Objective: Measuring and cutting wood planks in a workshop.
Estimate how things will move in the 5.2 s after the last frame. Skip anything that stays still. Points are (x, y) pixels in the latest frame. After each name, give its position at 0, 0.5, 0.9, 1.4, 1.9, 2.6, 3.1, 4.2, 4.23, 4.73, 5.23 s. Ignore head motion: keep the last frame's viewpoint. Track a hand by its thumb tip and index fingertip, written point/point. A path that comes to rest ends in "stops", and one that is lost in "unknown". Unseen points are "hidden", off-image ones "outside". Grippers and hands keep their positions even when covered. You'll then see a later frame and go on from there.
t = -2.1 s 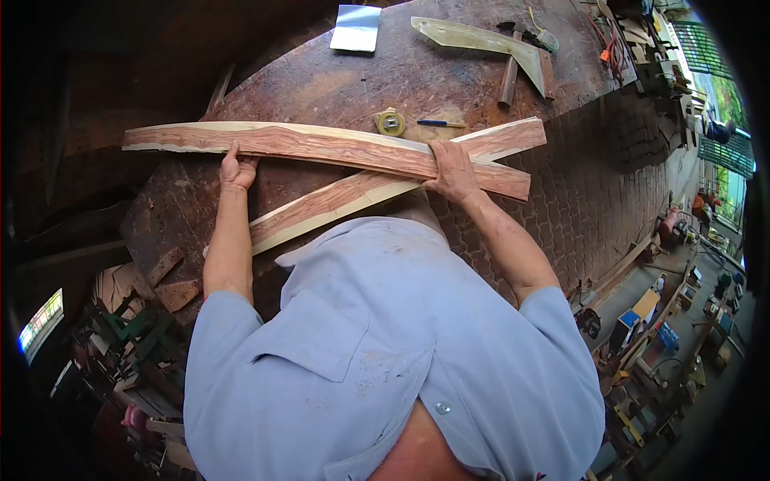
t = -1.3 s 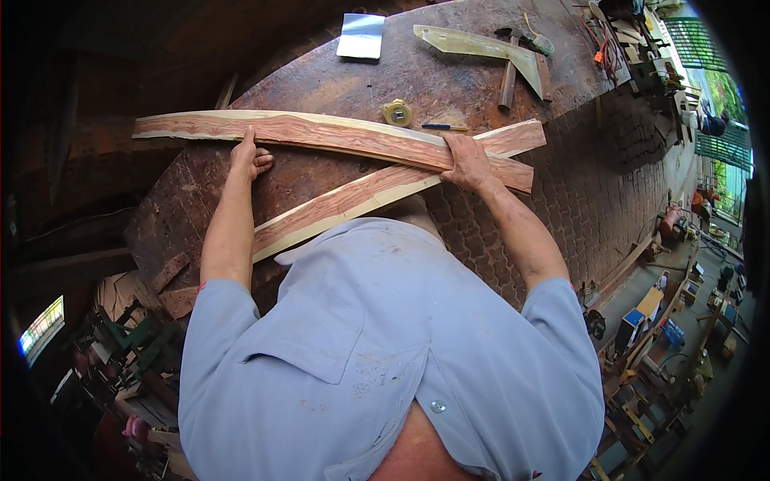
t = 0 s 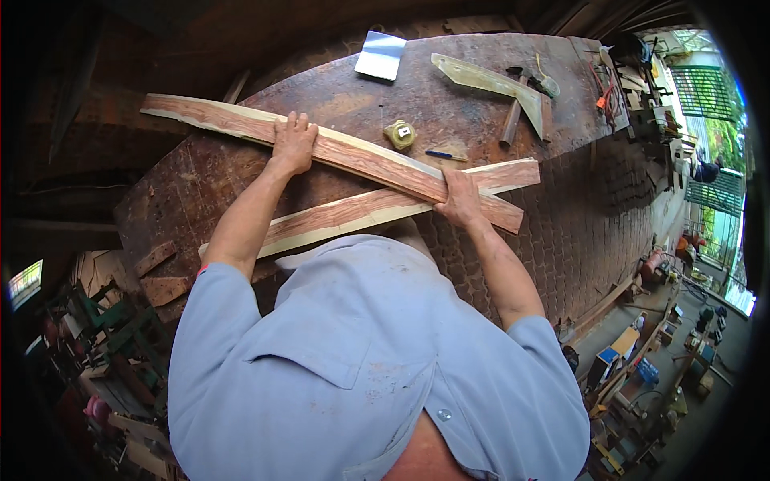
long curved reddish wood planks with pale edge: (343, 149) (370, 149) (400, 100) (402, 96) (402, 96) (402, 96) (402, 96) hidden hidden hidden hidden
shorter reddish wood plank with pale edges: (367, 209) (367, 209) (367, 209) (367, 209) (377, 203) (495, 240) (616, 252) (564, 326) (565, 327) (552, 326) (525, 331)
left hand: (304, 148)/(314, 128) (305, 145)/(316, 129) (349, 108)/(352, 93) (363, 156)/(353, 138) (350, 236)/(353, 219) (470, 277)/(459, 260) (622, 333)/(622, 316) (609, 312)/(607, 309) (611, 315)/(610, 312) (614, 324)/(611, 321) (581, 372)/(578, 371)
right hand: (440, 204)/(445, 168) (460, 193)/(462, 156) (498, 119)/(490, 96) (486, 154)/(491, 132) (421, 220)/(418, 220) (541, 292)/(535, 280) (618, 338)/(618, 324) (576, 363)/(564, 367) (576, 364)/(565, 367) (567, 358)/(557, 362) (538, 350)/(530, 353)

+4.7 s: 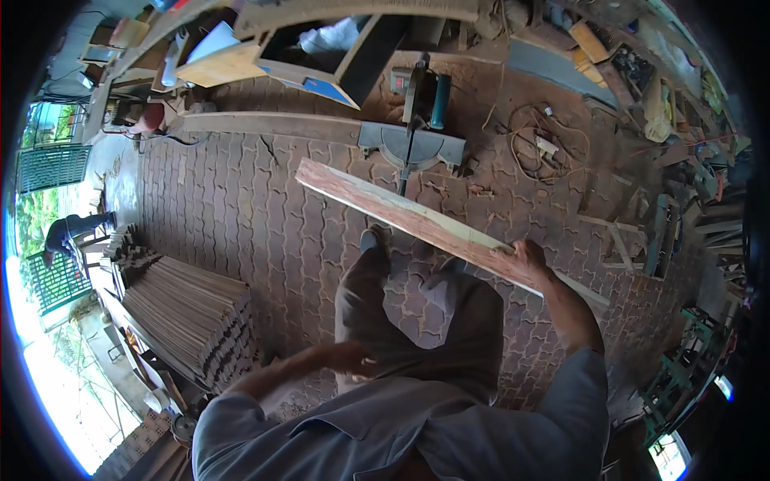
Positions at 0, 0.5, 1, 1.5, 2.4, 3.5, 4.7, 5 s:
shorter reddish wood plank with pale edges: (445, 233) (446, 163) (443, 160) (450, 150) (455, 149) (442, 142) stops
teal miter saw head: (426, 96) (432, 96) (434, 92) (430, 92) (430, 96) (436, 110) (429, 92) (428, 89)
left hand: (371, 367)/(373, 361) (442, 95)/(438, 88) (465, 82)/(456, 78) (466, 81)/(457, 74) (465, 90)/(460, 97) (461, 108)/(454, 105) (462, 86)/(452, 92) (461, 85)/(453, 88)
right hand: (496, 254)/(517, 253) (480, 172)/(496, 177) (475, 172)/(482, 150) (494, 173)/(494, 145) (476, 168)/(481, 139) (473, 161)/(476, 137) stops

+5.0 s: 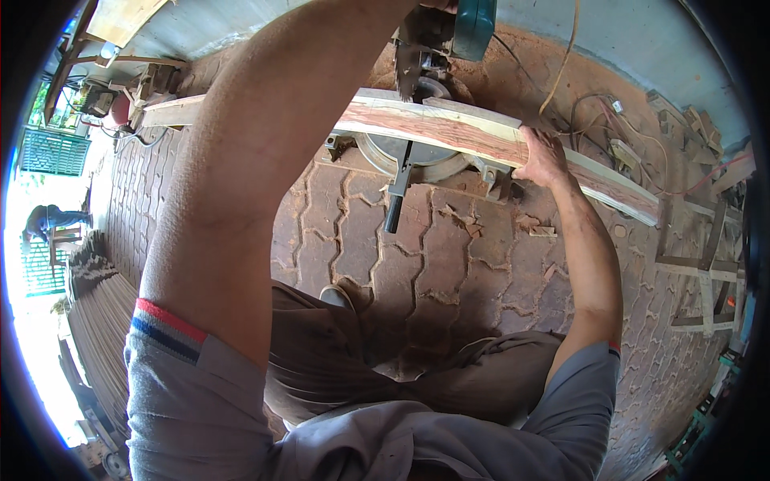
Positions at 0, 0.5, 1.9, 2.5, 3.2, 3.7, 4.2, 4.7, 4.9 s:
shorter reddish wood plank with pale edges: (463, 132) (465, 133) (548, 335) hidden hidden hidden hidden hidden hidden
right hand: (518, 174)/(523, 129) (519, 173)/(524, 130) (585, 359)/(599, 322) unknown

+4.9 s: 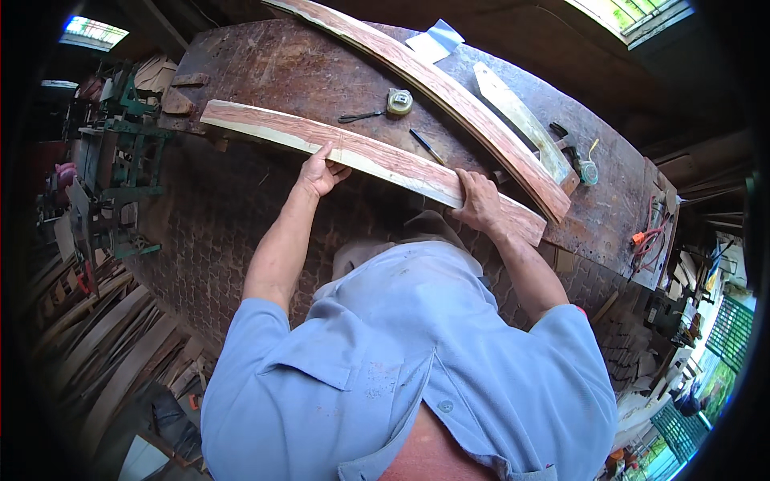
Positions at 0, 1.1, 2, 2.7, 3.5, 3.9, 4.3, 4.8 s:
long curved reddish wood planks with pale edge: (439, 87) (433, 95) (379, 111) stops
left hand: (329, 141)/(338, 145) (344, 86)/(338, 100) (345, 45)/(347, 52) (341, 62)/(347, 65) stops
right hand: (455, 211)/(459, 170) (510, 205)/(531, 173) (440, 237)/(470, 213) (447, 231)/(476, 206) (444, 232)/(472, 205) (443, 232)/(473, 202) (449, 230)/(478, 201) (446, 226)/(473, 206)

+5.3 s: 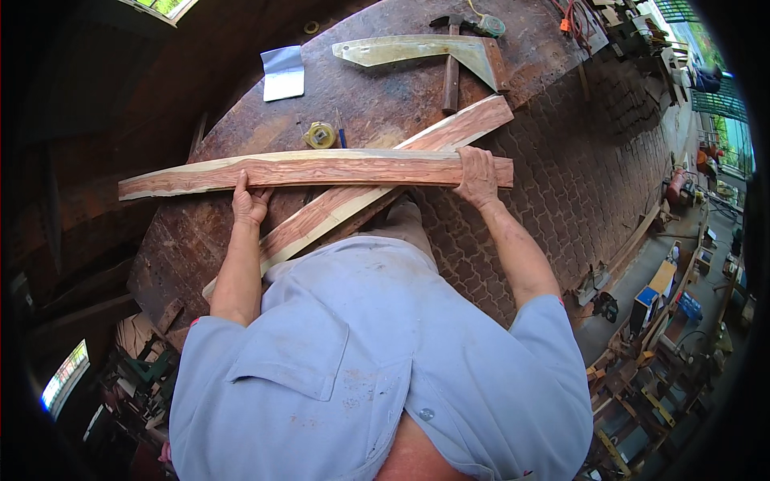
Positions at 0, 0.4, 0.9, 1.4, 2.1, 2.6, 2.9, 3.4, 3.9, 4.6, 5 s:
long curved reddish wood planks with pale edge: (319, 167) (317, 170) (319, 170) (316, 169) (313, 168) (314, 159) (314, 152) (314, 157) (311, 161) (317, 169) (318, 170)
left hand: (243, 171)/(251, 169) (243, 171)/(252, 170) (243, 172)/(251, 171) (242, 172)/(253, 170) (243, 169)/(254, 166) (243, 163)/(255, 160) (245, 160)/(257, 155) (245, 165)/(258, 161) (242, 167)/(255, 163) (242, 175)/(254, 171) (241, 178)/(253, 173)
right hand: (457, 179)/(459, 149) (456, 181)/(457, 147) (453, 182)/(457, 150) (454, 181)/(457, 150) (457, 180)/(457, 147) (459, 171)/(464, 138) (457, 161)/(466, 127) (456, 166)/(464, 132) (455, 173)/(459, 139) (454, 181)/(457, 149) (452, 181)/(458, 150)

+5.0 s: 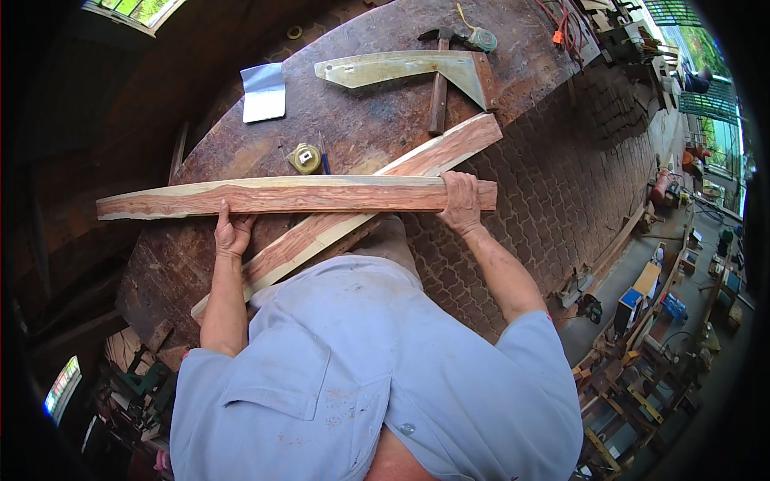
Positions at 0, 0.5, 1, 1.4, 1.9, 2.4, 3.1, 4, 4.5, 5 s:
long curved reddish wood planks with pale edge: (301, 195) (304, 196) (294, 192) (288, 184) (291, 181) (299, 187) (305, 193) (299, 192) (299, 175) (319, 124)
left hand: (223, 201)/(235, 195) (220, 205)/(231, 198) (223, 198)/(235, 192) (224, 186)/(234, 179) (223, 184)/(233, 178) (222, 192)/(234, 185) (220, 200)/(231, 193) (222, 197)/(234, 190) (224, 184)/(233, 176) (242, 137)/(252, 130)
right hand: (437, 203)/(444, 173) (436, 204)/(443, 175) (440, 203)/(440, 170) (439, 202)/(440, 170) (440, 198)/(442, 166) (438, 197)/(443, 168) (435, 201)/(444, 173) (438, 201)/(443, 171) (447, 185)/(457, 151) (475, 139)/(490, 103)

